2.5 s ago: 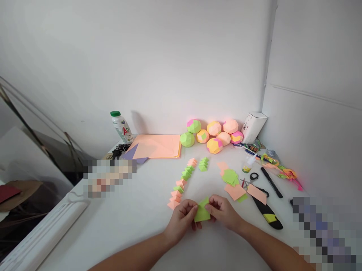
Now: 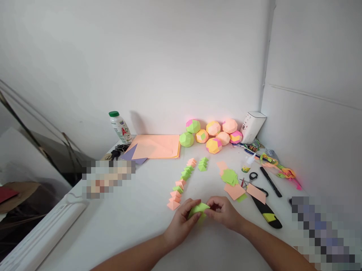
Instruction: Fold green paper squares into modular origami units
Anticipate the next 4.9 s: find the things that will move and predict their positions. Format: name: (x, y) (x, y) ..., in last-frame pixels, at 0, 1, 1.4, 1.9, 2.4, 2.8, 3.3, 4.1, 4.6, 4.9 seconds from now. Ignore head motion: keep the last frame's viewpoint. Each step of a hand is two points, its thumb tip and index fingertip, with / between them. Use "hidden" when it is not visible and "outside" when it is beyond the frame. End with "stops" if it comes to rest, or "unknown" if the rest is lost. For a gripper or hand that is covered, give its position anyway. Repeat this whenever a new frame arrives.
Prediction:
green origami paper piece: (200, 211) (202, 215) (201, 216) (201, 214) (202, 213) (202, 218) (201, 217) (202, 216) (202, 223) (201, 214)
left hand: (200, 212)/(203, 202) (202, 212)/(202, 222) (201, 213)/(202, 222) (201, 212)/(200, 221) (202, 211)/(198, 218) (202, 211)/(199, 220) (196, 207)/(197, 219) (198, 206)/(195, 209) (202, 218)/(198, 222) (199, 209)/(194, 213)
right hand: (205, 211)/(208, 214) (206, 211)/(208, 210) (206, 212)/(209, 211) (208, 206)/(210, 209) (205, 211)/(204, 209) (204, 211)/(203, 216) (205, 210)/(204, 214) (206, 209)/(205, 213) (206, 219)/(207, 221) (210, 206)/(213, 206)

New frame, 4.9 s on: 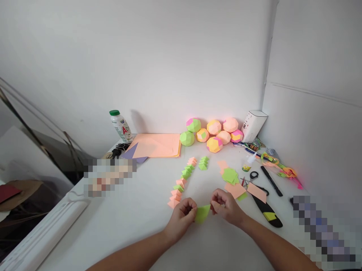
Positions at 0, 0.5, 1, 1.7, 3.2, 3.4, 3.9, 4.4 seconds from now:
left hand: (199, 208)/(195, 212) (199, 205)/(195, 211) (196, 203)/(198, 215) (203, 215)/(199, 214) (203, 213)/(210, 211) (203, 214)/(210, 212) (203, 215)/(209, 216) (203, 211)/(202, 213)
right hand: (211, 205)/(213, 205) (206, 208)/(208, 211) (206, 208)/(211, 212) (205, 210)/(207, 211) (206, 211)/(207, 210) (206, 211)/(208, 210) (206, 211)/(208, 211) (208, 205)/(211, 207)

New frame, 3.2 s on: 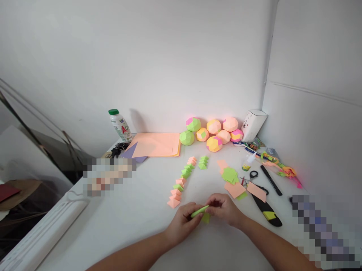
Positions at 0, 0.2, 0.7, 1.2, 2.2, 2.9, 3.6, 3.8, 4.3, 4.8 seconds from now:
green origami paper piece: (203, 213) (202, 213) (202, 214) (204, 212) (206, 213) (205, 221) (204, 215) (205, 211) (203, 208) (201, 212)
left hand: (203, 213)/(209, 210) (203, 214)/(210, 211) (203, 214)/(209, 216) (203, 210)/(202, 213) (196, 200)/(193, 207) (203, 210)/(196, 216) (201, 208)/(196, 214) (199, 203)/(195, 210) (197, 201)/(195, 200) (197, 203)/(194, 201)
right hand: (205, 210)/(207, 209) (205, 211)/(207, 209) (206, 210)/(208, 210) (208, 204)/(210, 206) (206, 207)/(205, 209) (203, 213)/(204, 216) (210, 208)/(211, 210) (209, 202)/(212, 205) (208, 201)/(208, 204) (206, 209)/(204, 203)

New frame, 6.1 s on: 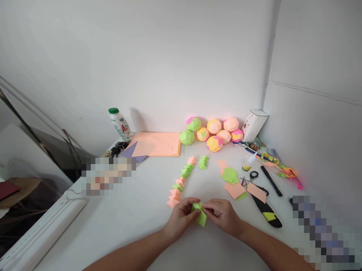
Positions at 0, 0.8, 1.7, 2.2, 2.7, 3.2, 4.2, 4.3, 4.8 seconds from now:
left hand: (201, 211)/(199, 203) (201, 210)/(203, 213) (201, 211)/(204, 215) (202, 211)/(195, 226) (199, 207)/(196, 215) (200, 207)/(197, 202) (202, 214)/(201, 205) (202, 213)/(200, 204) (202, 212)/(206, 213)
right hand: (206, 210)/(201, 210) (204, 210)/(201, 210) (205, 211)/(206, 215) (205, 210)/(210, 217) (204, 213)/(207, 214) (206, 209)/(203, 208) (207, 211)/(203, 210) (207, 212)/(202, 212) (205, 214)/(201, 213)

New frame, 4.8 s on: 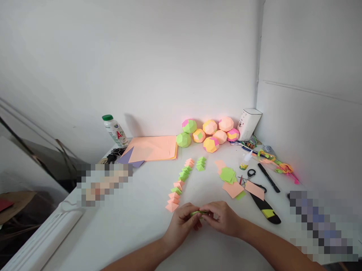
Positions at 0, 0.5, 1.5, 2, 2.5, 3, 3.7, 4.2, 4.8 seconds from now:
green origami paper piece: (197, 214) (200, 214) (200, 217) (198, 206) (198, 207) (197, 211) (198, 216) (199, 214) (201, 213)
left hand: (201, 213)/(205, 215) (200, 214)/(206, 215) (200, 213)/(196, 222) (196, 209)/(200, 219) (196, 206)/(199, 215) (198, 207)/(199, 216) (199, 208)/(196, 220) (201, 209)/(204, 218) (204, 218)/(207, 220)
right hand: (203, 216)/(200, 215) (202, 213)/(201, 217) (204, 215)/(205, 220) (208, 210)/(203, 209) (205, 219)/(201, 207) (203, 213)/(201, 216) (203, 219)/(201, 226) (202, 213)/(203, 219) (201, 215)/(203, 214)

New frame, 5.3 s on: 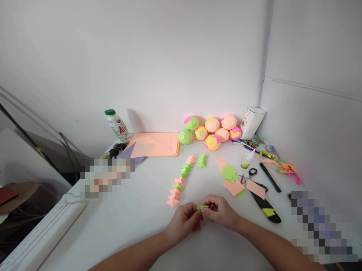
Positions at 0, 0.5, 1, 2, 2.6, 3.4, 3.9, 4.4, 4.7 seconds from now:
left hand: (203, 210)/(201, 219) (203, 212)/(199, 220) (202, 209)/(197, 219) (200, 206)/(203, 204) (202, 209)/(205, 205) (203, 212)/(204, 200) (202, 215)/(205, 202) (201, 205)/(202, 213) (203, 210)/(199, 219)
right hand: (202, 210)/(204, 212) (207, 215)/(210, 217) (211, 213)/(214, 214) (207, 211)/(202, 216) (204, 212)/(203, 216) (202, 212)/(202, 198) (210, 215)/(202, 203) (205, 211)/(203, 210) (207, 212)/(204, 215)

